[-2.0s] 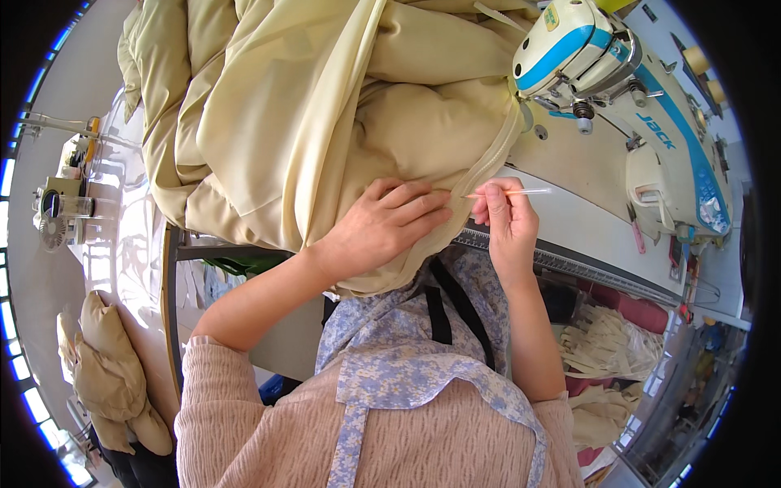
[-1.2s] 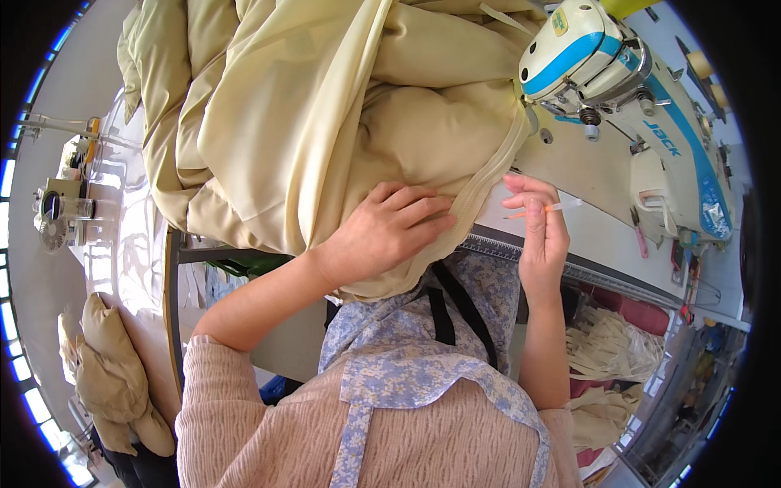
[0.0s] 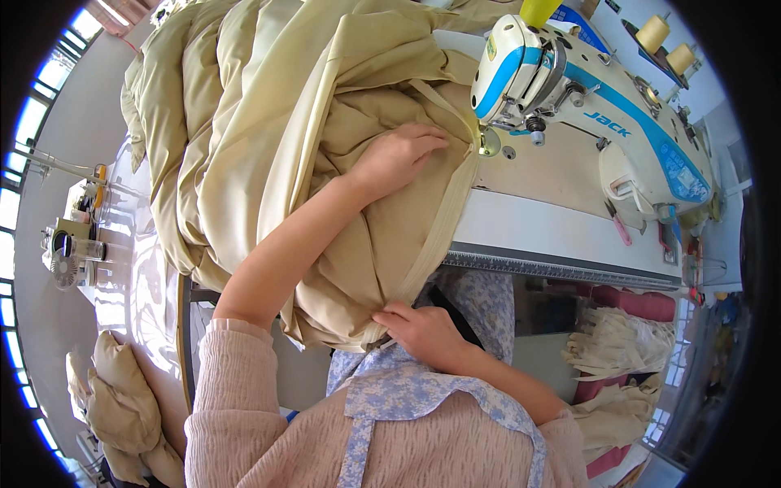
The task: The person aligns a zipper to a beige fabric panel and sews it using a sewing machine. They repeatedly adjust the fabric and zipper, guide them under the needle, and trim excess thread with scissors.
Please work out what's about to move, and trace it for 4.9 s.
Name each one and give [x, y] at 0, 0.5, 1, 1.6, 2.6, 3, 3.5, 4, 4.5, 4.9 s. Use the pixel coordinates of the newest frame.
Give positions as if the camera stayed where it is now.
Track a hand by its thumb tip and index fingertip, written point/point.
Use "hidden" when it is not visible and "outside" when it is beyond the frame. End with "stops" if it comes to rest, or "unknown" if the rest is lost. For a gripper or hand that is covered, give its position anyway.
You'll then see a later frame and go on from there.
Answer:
beige padded jacket: [311, 159] [310, 179] [307, 186] hidden [304, 172] [307, 177] [312, 171] stops
beige zipper strip: [445, 220] [448, 231] [454, 228] hidden [445, 240] [451, 227] [462, 223] [464, 217] [473, 206] [471, 207]
thin marking pen: [381, 345] [472, 317] [483, 239] [473, 244] [462, 271] [518, 211] [506, 220] [458, 246] [457, 245] [459, 252]
left hand: [432, 159]/[444, 143] [431, 259]/[453, 208] [432, 262]/[456, 208] unknown
right hand: [395, 331]/[383, 317] [446, 301]/[434, 302] [460, 236]/[456, 240] [445, 240]/[445, 240] [469, 255]/[444, 219] [504, 208]/[481, 181] [488, 213]/[479, 195] [436, 252]/[469, 236] [456, 243]/[470, 235] [453, 248]/[466, 224]

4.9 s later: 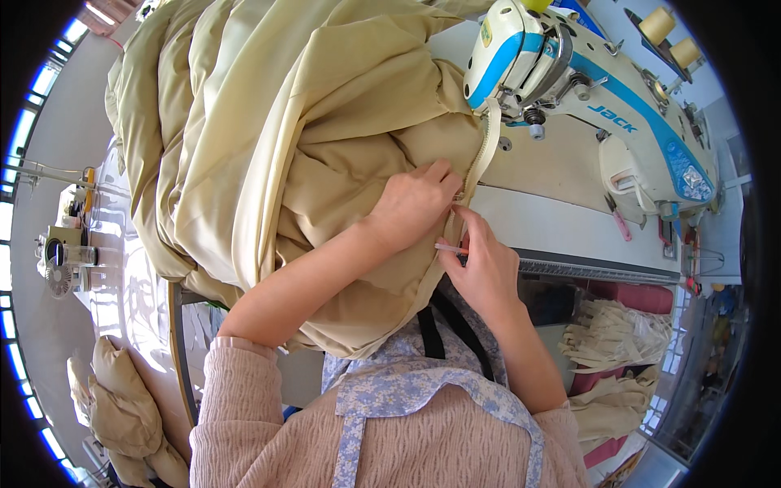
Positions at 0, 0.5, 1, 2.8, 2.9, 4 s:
beige padded jacket: [295, 161] [294, 166] [298, 167] [305, 133] [305, 131] [251, 173]
beige zipper strip: [464, 201] [462, 202] [460, 211] [442, 224] [442, 224] [403, 174]
thin marking pen: [451, 249] [456, 259] [523, 199] [660, 239] [659, 237] hidden
left hand: [445, 198]/[448, 190] [446, 173]/[454, 160] [427, 227]/[445, 201] [441, 178]/[446, 172] [441, 178]/[445, 172] [397, 201]/[402, 200]
right hand: [446, 245]/[459, 220] [455, 254]/[451, 222] [513, 187]/[493, 193] [645, 214]/[631, 222] [643, 211]/[629, 220] [374, 53]/[396, 97]

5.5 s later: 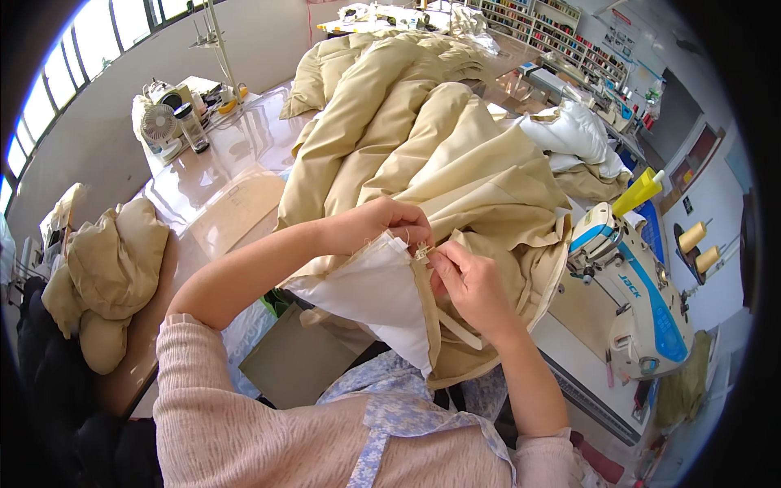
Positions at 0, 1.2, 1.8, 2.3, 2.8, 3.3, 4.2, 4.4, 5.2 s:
beige padded jacket: [415, 201] [421, 210] [422, 198] [376, 229] [332, 204] [367, 109] [372, 179] [376, 128] [386, 159]
beige zipper strip: [456, 329] [474, 289] [469, 344] [523, 293] [557, 238] [601, 142] [494, 335] [519, 339] [489, 288]
left hand: [424, 238]/[421, 240] [441, 313]/[430, 317] [396, 279]/[387, 281] [318, 311]/[323, 294] [190, 215]/[195, 198] [252, 58]/[255, 50] [464, 199]/[467, 185] [374, 22]/[390, 34] outside
right hand: [437, 261]/[438, 259] [464, 249]/[452, 251] [487, 264]/[500, 271] [566, 209]/[535, 219] [431, 183]/[415, 182] [578, 82]/[543, 82] [513, 295]/[520, 273] [533, 292]/[531, 272] [499, 205]/[501, 201]

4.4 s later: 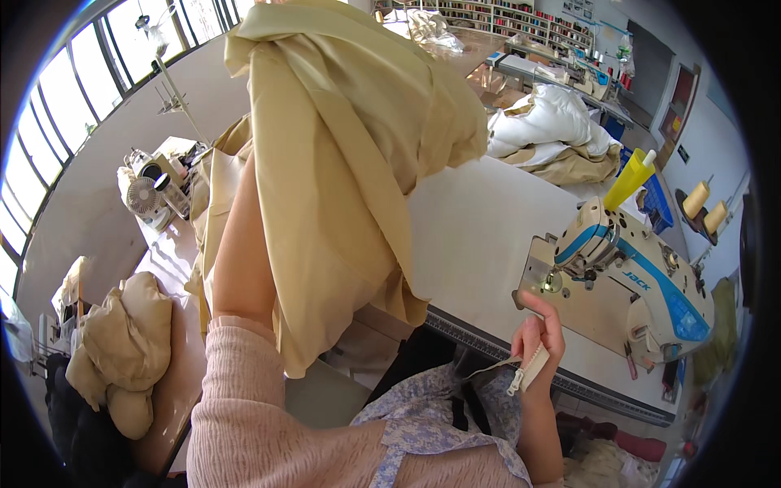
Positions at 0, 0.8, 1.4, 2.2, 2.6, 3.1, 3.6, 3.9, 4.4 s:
beige padded jacket: [336, 177] [346, 212] [366, 205] [358, 193] [346, 159] [393, 228] [353, 178] [442, 230] [393, 277]
beige zipper strip: [519, 366] [485, 314] [478, 255] [448, 321] [513, 184] [584, 227] [494, 285] [497, 376] [498, 385]
left hand: [306, 66]/[326, 74] [222, 18]/[238, 37] [355, 145]/[346, 140] [319, 50]/[328, 52] [190, 144]/[198, 134] [494, 182]/[491, 136] [248, 20]/[263, 9] [511, 85]/[521, 76] [519, 255]/[512, 251]
right hand: [526, 318]/[522, 295] [480, 227]/[483, 220] [392, 51]/[391, 45] [453, 255]/[472, 266] [549, 112]/[542, 131] [555, 197]/[555, 205] [396, 292]/[401, 281] [440, 374]/[429, 353] [476, 378]/[469, 382]

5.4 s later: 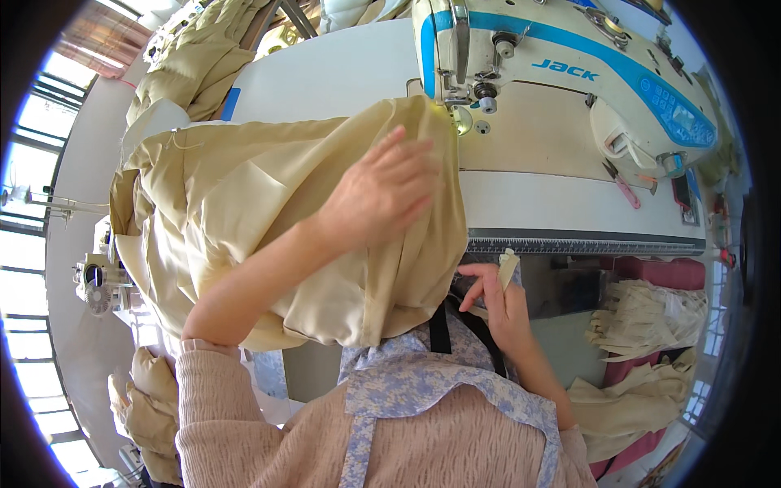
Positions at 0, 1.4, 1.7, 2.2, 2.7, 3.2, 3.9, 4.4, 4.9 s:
beige padded jacket: [287, 226] [283, 224] [280, 226] [282, 221] [298, 213] [307, 207] stops
beige zipper strip: [505, 271] [483, 243] [498, 269] [524, 248] [529, 160] [509, 124] [519, 180] [530, 141] [545, 201]
left hand: [417, 189]/[426, 167] [436, 177]/[456, 173] [461, 163]/[488, 148] [467, 157]/[462, 153] [431, 123]/[425, 124] [437, 122]/[429, 122] [436, 130]/[429, 130] [441, 128]/[434, 128] [442, 126]/[436, 126]
right hand: [489, 270]/[464, 270] [464, 124]/[464, 125] [474, 172]/[472, 172] [513, 169]/[506, 167] [501, 173]/[488, 168] [495, 158]/[482, 151] [531, 64]/[533, 54] [470, 227]/[487, 178] [541, 128]/[543, 96]

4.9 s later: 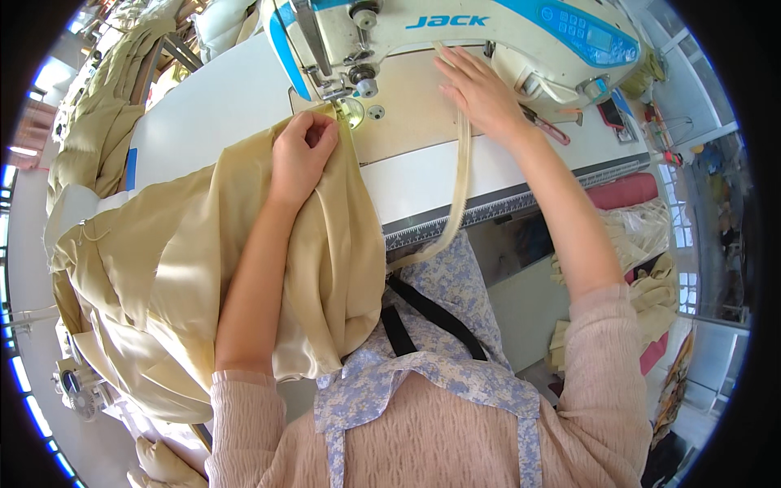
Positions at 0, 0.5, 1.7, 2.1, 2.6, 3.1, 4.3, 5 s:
beige padded jacket: [220, 256] [220, 266] [201, 270] [211, 266] [217, 261] [210, 252] [220, 252] [221, 247]
beige zipper strip: [463, 171] [449, 128] stops
pink thread snips: [547, 127] [535, 120] [411, 144] [450, 140] [428, 156] [324, 219] [408, 119] [448, 137]
left hand: [335, 126]/[329, 128] [335, 128]/[330, 130] [366, 139]/[373, 140] [365, 147]/[360, 145] [332, 126]/[327, 125] [332, 128]/[324, 126] [330, 116]/[319, 121] [327, 114]/[318, 114]
right hand: [442, 94]/[437, 61] [541, 136]/[546, 118] [378, 142]/[384, 142] [420, 139]/[428, 137] [415, 166]/[418, 150] [323, 231]/[333, 206] [393, 122]/[397, 104] [341, 110]/[351, 103]

